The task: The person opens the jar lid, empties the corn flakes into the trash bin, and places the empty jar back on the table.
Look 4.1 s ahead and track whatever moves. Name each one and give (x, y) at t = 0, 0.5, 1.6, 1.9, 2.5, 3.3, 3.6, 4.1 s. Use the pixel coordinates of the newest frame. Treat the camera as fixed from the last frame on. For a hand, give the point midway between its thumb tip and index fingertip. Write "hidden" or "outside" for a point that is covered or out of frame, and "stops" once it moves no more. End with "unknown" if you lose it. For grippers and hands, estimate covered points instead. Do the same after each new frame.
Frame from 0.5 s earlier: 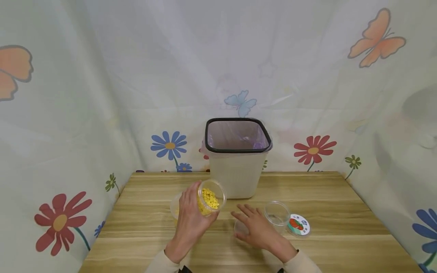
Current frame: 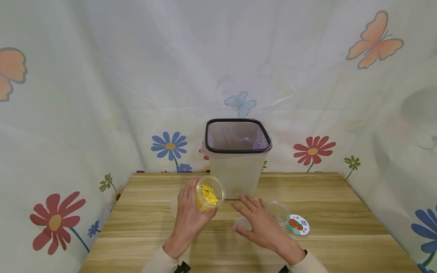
clear plastic jar: (208, 194) (208, 188) (208, 161) (209, 156) (209, 143) (211, 130) (211, 126) (210, 123)
left hand: (213, 191) (213, 184) (213, 159) (213, 155) (213, 141) (215, 128) (215, 125) (214, 123)
right hand: (236, 213) (239, 199) (252, 163) (253, 154) (253, 141) (258, 132) (259, 130) (261, 130)

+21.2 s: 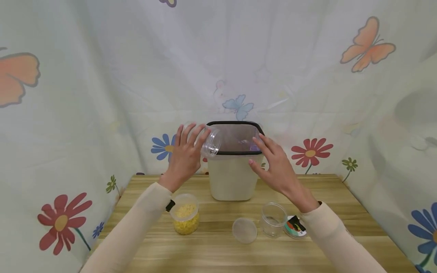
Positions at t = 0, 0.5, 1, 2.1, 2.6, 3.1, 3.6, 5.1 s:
clear plastic jar: (208, 141) (210, 149) (212, 161) (219, 188) (221, 198) (223, 207) (225, 210) (222, 214)
left hand: (206, 139) (207, 148) (209, 161) (220, 187) (223, 197) (225, 206) (226, 210) (222, 212)
right hand: (254, 150) (251, 161) (249, 172) (247, 190) (249, 199) (245, 206) (244, 210) (243, 212)

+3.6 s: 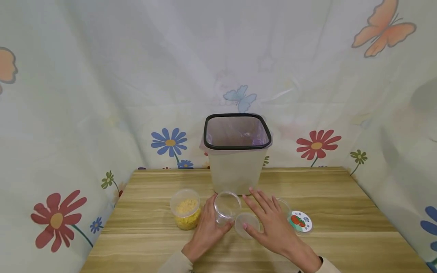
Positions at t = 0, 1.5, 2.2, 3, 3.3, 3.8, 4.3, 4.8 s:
left hand: (228, 206) (224, 209) (228, 207) (228, 203) (223, 201) (205, 193) (192, 194) (186, 200)

